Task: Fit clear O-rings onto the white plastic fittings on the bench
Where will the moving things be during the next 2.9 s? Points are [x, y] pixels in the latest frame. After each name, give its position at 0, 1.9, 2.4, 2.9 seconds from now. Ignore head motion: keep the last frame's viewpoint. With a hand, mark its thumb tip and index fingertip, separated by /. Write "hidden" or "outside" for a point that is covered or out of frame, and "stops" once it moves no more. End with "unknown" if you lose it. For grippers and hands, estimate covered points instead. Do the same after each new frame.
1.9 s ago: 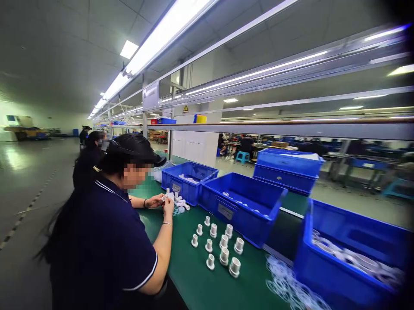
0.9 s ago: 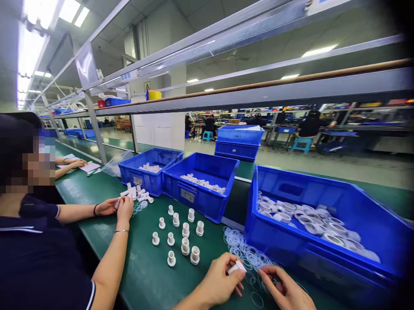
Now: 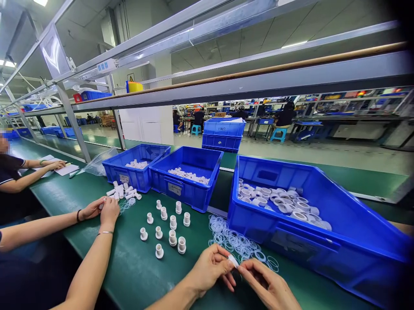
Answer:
small white plastic fitting: [232, 261] [171, 210] [151, 196] [146, 207]
left hand: [234, 264]/[228, 258] [172, 211]/[171, 207] [151, 197]/[152, 196] [151, 205]/[148, 202]

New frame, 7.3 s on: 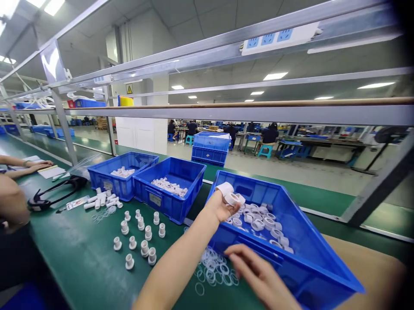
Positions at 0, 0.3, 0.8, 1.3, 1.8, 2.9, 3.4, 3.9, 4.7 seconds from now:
handful of white plastic ring nuts: [230, 195] [204, 256] [142, 309] [122, 294] [123, 295] [122, 296] [120, 295] stops
large white plastic fitting: [152, 256] [152, 256] [152, 256] [151, 256] [158, 261] hidden [155, 285] stops
white plastic ring nut: hidden hidden [163, 259] [148, 254] [155, 263] hidden [154, 287] stops
white plastic ring nut: hidden hidden [156, 308] [136, 288] [137, 288] [136, 284] [146, 242] [144, 250] [147, 250]
left hand: [227, 188]/[234, 193] [205, 243]/[213, 252] [143, 290]/[147, 296] [123, 280]/[131, 279] [125, 279]/[131, 278] [127, 278]/[131, 277] [123, 276]/[130, 276] stops
right hand: [230, 256]/[225, 258] [211, 248]/[210, 225] [159, 256]/[161, 253] [147, 255]/[149, 256] [156, 258]/[159, 258] [131, 291]/[132, 276] [145, 245]/[148, 239] [144, 246]/[146, 249] [148, 250]/[149, 250]

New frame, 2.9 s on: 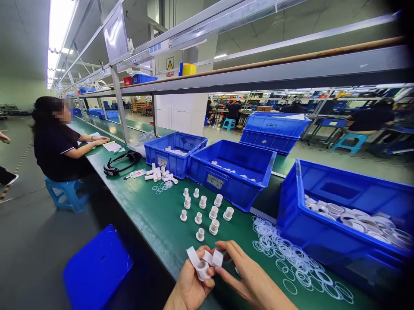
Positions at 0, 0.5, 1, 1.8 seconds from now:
white plastic ring nut: [217, 258] [221, 222] [214, 228] [216, 229]
right hand: [218, 265]/[213, 250] [220, 224]/[222, 219] [215, 225]/[216, 227] [217, 229]/[219, 229]

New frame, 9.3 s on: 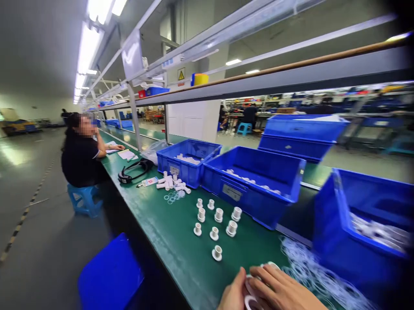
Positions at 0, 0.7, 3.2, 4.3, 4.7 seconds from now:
right hand: [258, 294]/[250, 292] [243, 222]/[242, 221] unknown

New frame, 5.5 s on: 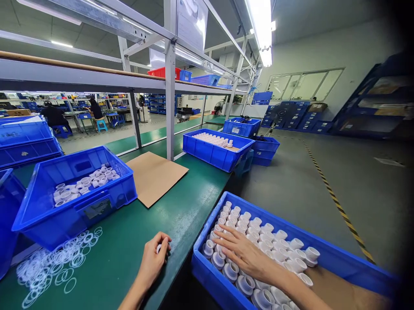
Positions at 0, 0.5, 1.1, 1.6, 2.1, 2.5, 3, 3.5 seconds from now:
right hand: [224, 251]/[212, 240] [227, 236]/[218, 227] [229, 215]/[224, 207] [229, 213]/[226, 205] [238, 212]/[233, 206] [253, 214]/[246, 209] [270, 222]/[260, 217] [292, 234]/[279, 229]

